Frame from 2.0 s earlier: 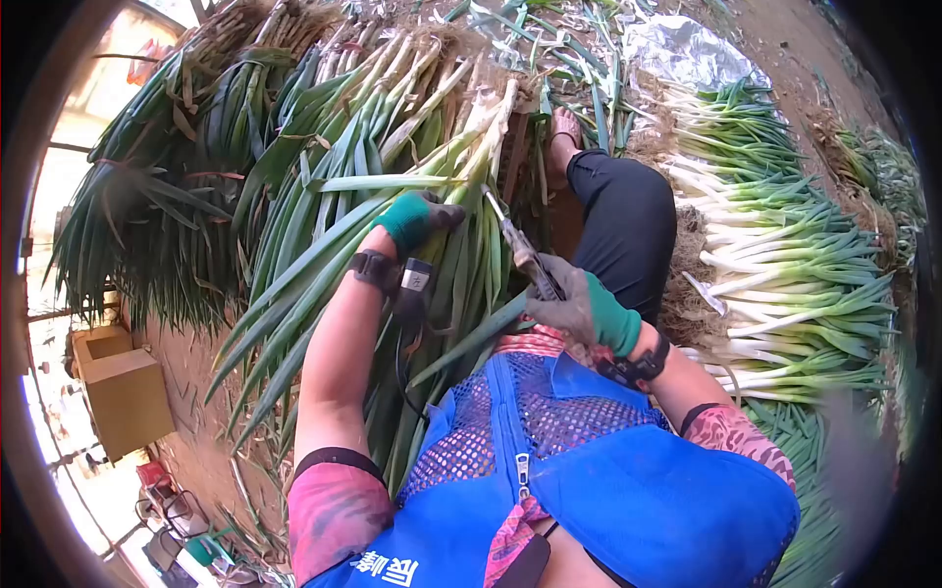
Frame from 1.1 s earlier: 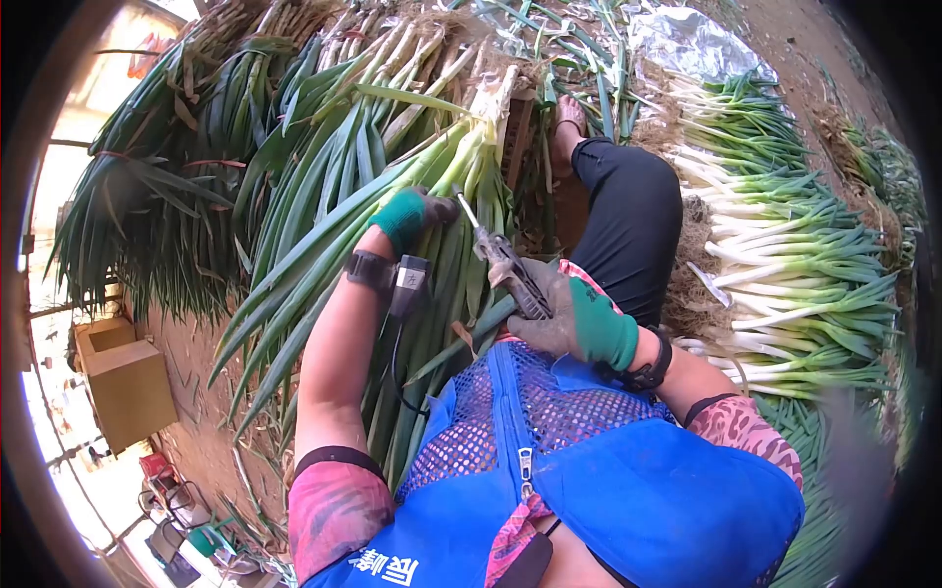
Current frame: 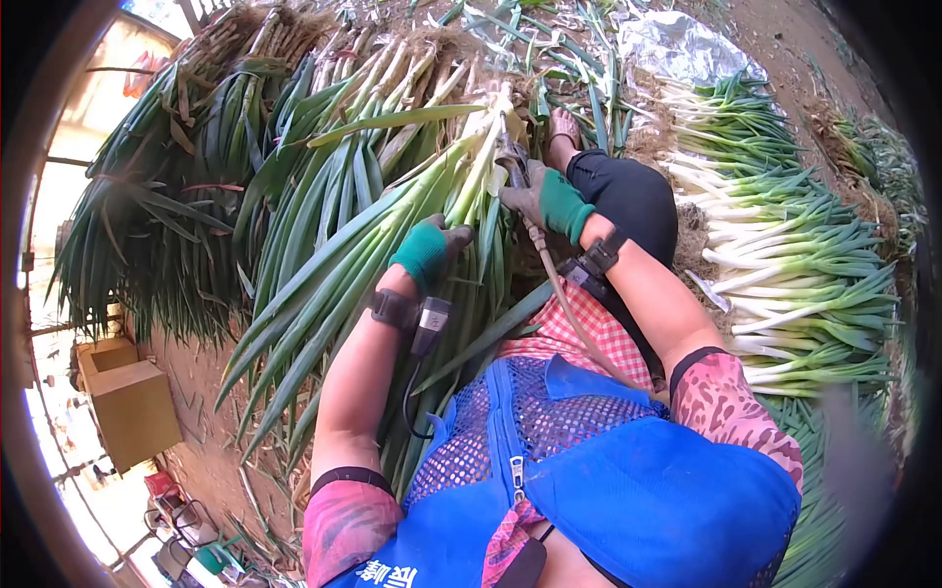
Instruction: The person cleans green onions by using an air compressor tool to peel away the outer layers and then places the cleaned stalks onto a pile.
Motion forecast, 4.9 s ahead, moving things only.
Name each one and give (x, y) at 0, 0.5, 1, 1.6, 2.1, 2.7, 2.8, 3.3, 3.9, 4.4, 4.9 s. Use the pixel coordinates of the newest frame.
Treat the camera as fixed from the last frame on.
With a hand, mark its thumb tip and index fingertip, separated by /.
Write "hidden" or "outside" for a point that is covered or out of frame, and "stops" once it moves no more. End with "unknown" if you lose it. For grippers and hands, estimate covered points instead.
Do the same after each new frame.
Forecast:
metal air blow gun with hose: (515, 166) (513, 144) (515, 144) (504, 211) (500, 205) (481, 263) (481, 262) (466, 169) (477, 191) (483, 190) (490, 192)
bunch of thick green onions: (453, 213) (458, 218) (461, 219) (419, 204) (395, 200) (406, 216) (407, 218) (406, 220) (413, 218) (427, 218) (440, 239)
left hand: (467, 232)/(454, 235) (472, 235)/(450, 234) (472, 236)/(452, 233) (420, 218)/(397, 205) (403, 212)/(380, 209) (401, 220)/(390, 208) (397, 223)/(397, 211) (391, 206)/(366, 203) (424, 219)/(427, 216) (445, 231)/(433, 228) (453, 256)/(433, 252)
right hand: (504, 192)/(526, 182) (509, 174)/(517, 168) (504, 163)/(522, 162) (495, 234)/(516, 223) (489, 233)/(500, 232) (499, 317)/(484, 280) (495, 314)/(485, 276) (458, 197)/(477, 201) (478, 230)/(486, 221) (482, 228)/(495, 200) (484, 226)/(509, 209)

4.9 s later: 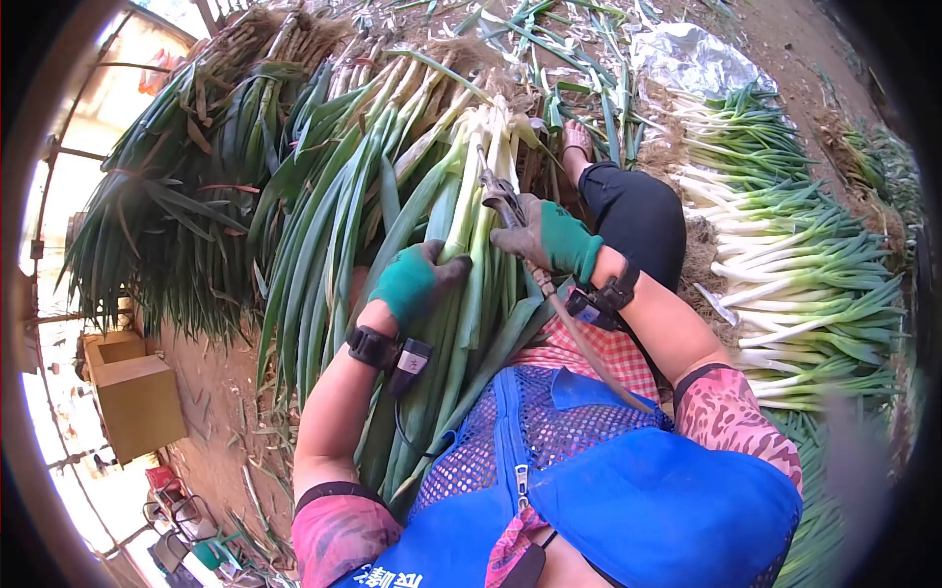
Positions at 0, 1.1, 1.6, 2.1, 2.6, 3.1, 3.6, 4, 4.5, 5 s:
metal air blow gun with hose: (503, 203) (532, 209) hidden hidden hidden hidden hidden hidden hidden hidden
bunch of thick green onions: (453, 247) (458, 216) (310, 259) (311, 292) (282, 316) (239, 301) (189, 308) (317, 250) (297, 297) (307, 282)
left hand: (465, 264)/(446, 259) (478, 216)/(453, 219) (313, 235)/(327, 235) (307, 275)/(323, 278) (285, 308)/(302, 293) (230, 280)/(250, 282) (176, 283)/(189, 284) (342, 266)/(330, 231) (307, 293)/(317, 263) (324, 257)/(332, 235)
right hand: (496, 236)/(521, 220) (523, 227)/(550, 204) (463, 215)/(489, 209) (477, 193)/(468, 172) (340, 271)/(343, 241) (473, 131)/(454, 117) (444, 141)/(432, 121) (321, 236)/(320, 168) (439, 152)/(433, 160) (392, 183)/(394, 186)

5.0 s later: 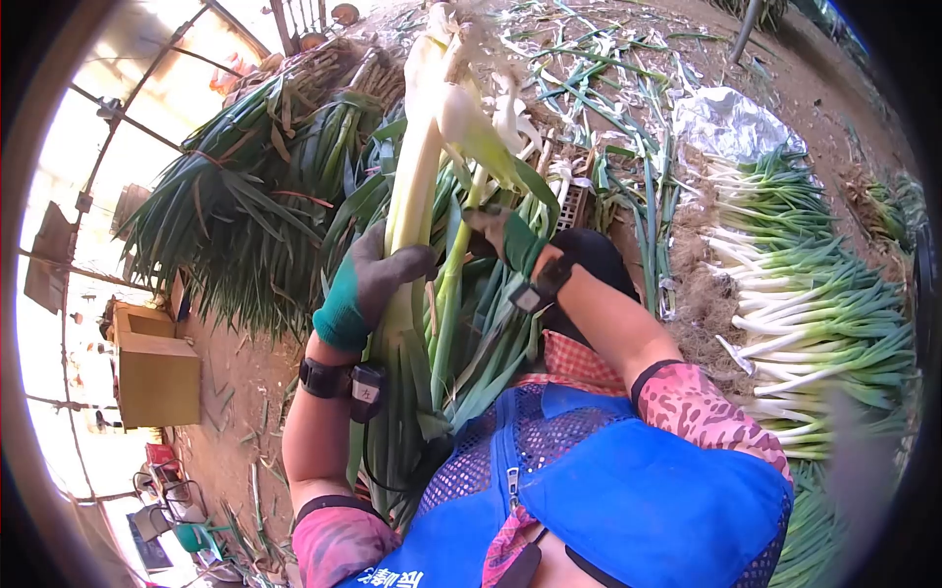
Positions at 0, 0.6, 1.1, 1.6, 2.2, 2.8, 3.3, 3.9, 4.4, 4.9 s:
bunch of thick green onions: (403, 272) (412, 280) (424, 287) (449, 319) (433, 323) (439, 354) (458, 341) (461, 327) (432, 308) (418, 324)
peeled onion skins and leaves: hidden hidden hidden hidden (587, 100) (745, 93) (526, 178) (558, 144) (596, 146) (620, 119)
left hand: (424, 253)/(426, 242) (423, 279)/(438, 247) (437, 303)/(446, 279) (444, 355)/(480, 320) (423, 367)/(453, 329) (438, 391)/(447, 358) (469, 363)/(462, 335) (464, 355)/(454, 330) (442, 327)/(437, 311) (422, 338)/(430, 317)
right hand: (464, 217)/(464, 220) (435, 236)/(433, 234) (502, 140)/(502, 119) (556, 121)/(546, 98) (579, 130)/(567, 100) (752, 65)/(749, 64) (559, 174)/(552, 160) (593, 105)/(591, 104) (588, 183)/(566, 169) (618, 150)/(613, 138)

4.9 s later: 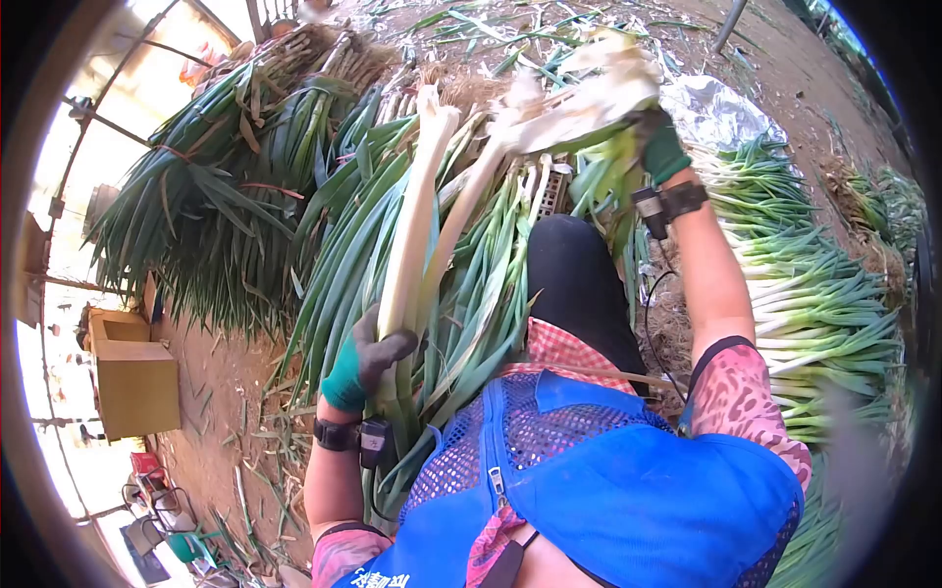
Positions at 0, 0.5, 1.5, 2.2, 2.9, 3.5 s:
bunch of thick green onions: (400, 323) (439, 320) (235, 362) (174, 422) (482, 320) (728, 240)
peeled onion skins and leaves: (606, 106) (623, 145) (614, 106) hidden hidden hidden
left hand: (406, 339)/(412, 315) (431, 346)/(456, 327) (249, 287)/(289, 253) (147, 349)/(177, 282) (397, 295)/(400, 275) (511, 294)/(532, 139)
right hand: (604, 137)/(599, 125) (580, 179)/(568, 170) (621, 167)/(620, 155) (442, 280)/(438, 276) (436, 274)/(398, 256) (735, 215)/(737, 200)

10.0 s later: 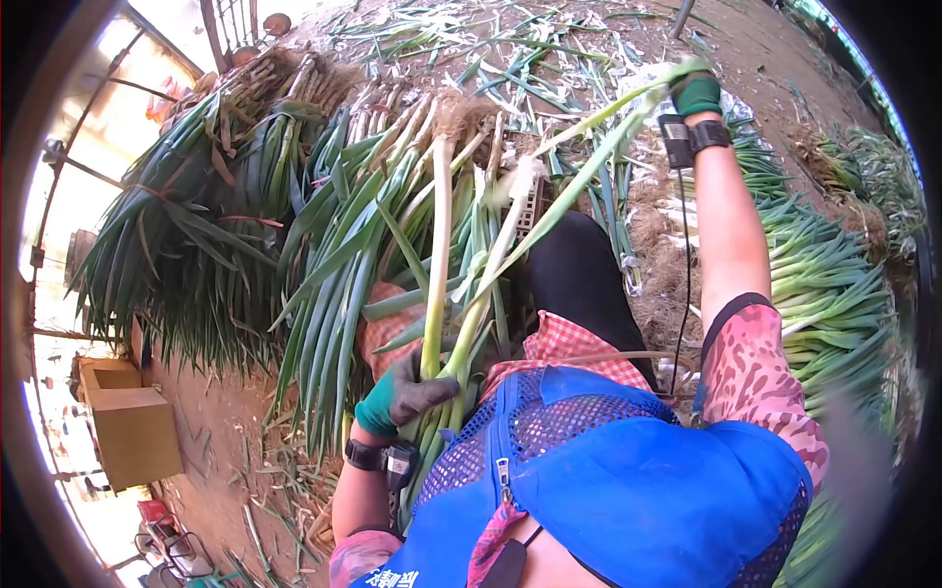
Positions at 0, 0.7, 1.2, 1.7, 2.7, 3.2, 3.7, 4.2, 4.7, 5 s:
small bunch of green onions: (443, 360) (463, 357) (438, 349) (466, 360) (458, 368) (441, 345) (430, 263) (433, 249) (715, 110) (875, 273)
left hand: (454, 388)/(460, 346) (476, 390)/(479, 349) (446, 377)/(448, 344) (477, 391)/(480, 357) (468, 399)/(472, 373) (445, 366)/(452, 331) (422, 271)/(434, 264) (461, 268)/(459, 237) (423, 264)/(420, 249) (430, 260)/(430, 253)
right hand: (653, 75)/(657, 70) (577, 166)/(569, 151) (674, 258)/(676, 254) (564, 163)/(562, 153) (664, 121)/(666, 112) (663, 302)/(665, 289) (467, 135)/(454, 125) (482, 152)/(468, 114) (788, 131)/(793, 105) (849, 291)/(857, 306)

